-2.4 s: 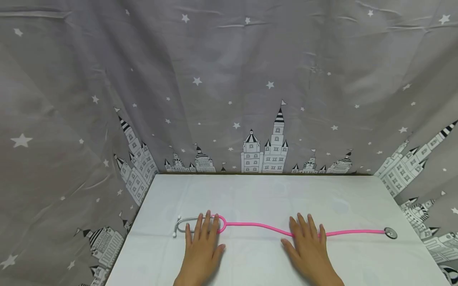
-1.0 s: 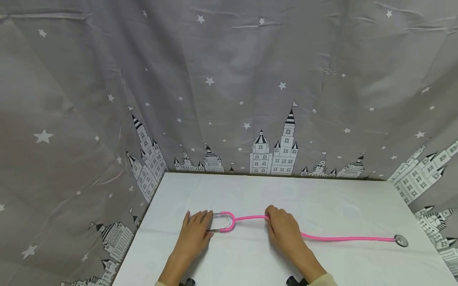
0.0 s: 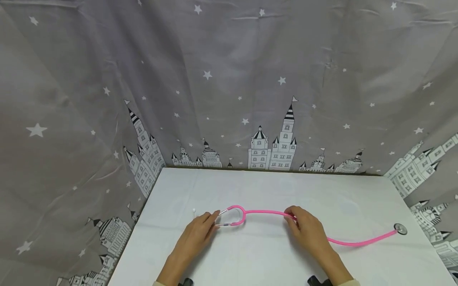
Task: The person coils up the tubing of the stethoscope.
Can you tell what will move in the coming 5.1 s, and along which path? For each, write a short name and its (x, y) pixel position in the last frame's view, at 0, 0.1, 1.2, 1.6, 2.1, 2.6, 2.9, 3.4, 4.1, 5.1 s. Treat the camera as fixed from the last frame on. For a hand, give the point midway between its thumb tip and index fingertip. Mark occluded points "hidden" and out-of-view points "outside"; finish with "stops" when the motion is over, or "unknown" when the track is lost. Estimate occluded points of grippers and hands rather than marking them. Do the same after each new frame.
pink stethoscope: (265, 211) (266, 211) (267, 230) (273, 242) (277, 247) (278, 249) (277, 249) (271, 239) (257, 226) (278, 250)
left hand: (210, 219) (212, 220) (236, 237) (249, 248) (256, 248) (256, 252) (255, 253) (248, 241) (238, 223) (260, 251)
right hand: (276, 215) (277, 215) (262, 211) (256, 223) (257, 230) (272, 218) (287, 213) (280, 229) (268, 264) (271, 218)

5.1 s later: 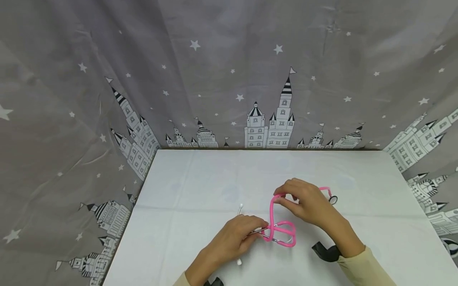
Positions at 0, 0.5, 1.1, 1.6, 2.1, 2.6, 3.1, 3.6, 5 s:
pink stethoscope: (274, 230) (275, 230) (274, 227) (264, 215) (256, 204) (252, 205) (258, 206) (276, 227) (278, 235)
left hand: (257, 231) (258, 234) (257, 229) (250, 214) (243, 203) (239, 205) (245, 204) (261, 224) (267, 233)
right hand: (267, 199) (265, 205) (264, 215) (268, 231) (267, 254) (278, 241) (266, 239) (275, 208) (274, 211)

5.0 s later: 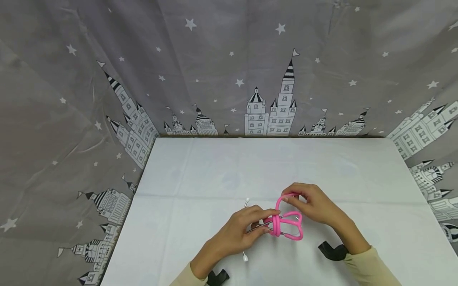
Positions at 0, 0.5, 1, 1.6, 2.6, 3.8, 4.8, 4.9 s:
pink stethoscope: (278, 224) (277, 229) (272, 219) (260, 201) (258, 200) (283, 232) stops
left hand: (266, 223) (265, 228) (260, 217) (247, 199) (244, 198) (268, 228) stops
right hand: (274, 201) (289, 188) (288, 198) (276, 231) (272, 244) (279, 211) (285, 207) (289, 204)

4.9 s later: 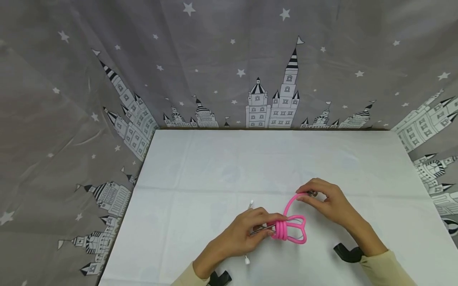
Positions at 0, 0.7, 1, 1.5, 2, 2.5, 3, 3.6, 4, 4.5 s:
pink stethoscope: (283, 229) (272, 211) (268, 203) (269, 198) (270, 199) (272, 200) (273, 200) stops
left hand: (271, 225) (261, 210) (255, 200) (256, 195) (256, 195) (258, 197) stops
right hand: (290, 198) (281, 212) (271, 224) (271, 216) (269, 217) (270, 214) (272, 211) (276, 210) (274, 207) (276, 205)

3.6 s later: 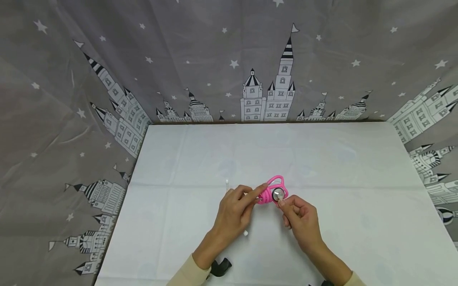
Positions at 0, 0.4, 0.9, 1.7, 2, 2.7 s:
pink stethoscope: (268, 195) (269, 195) (271, 193) (269, 193) (269, 195) (267, 205)

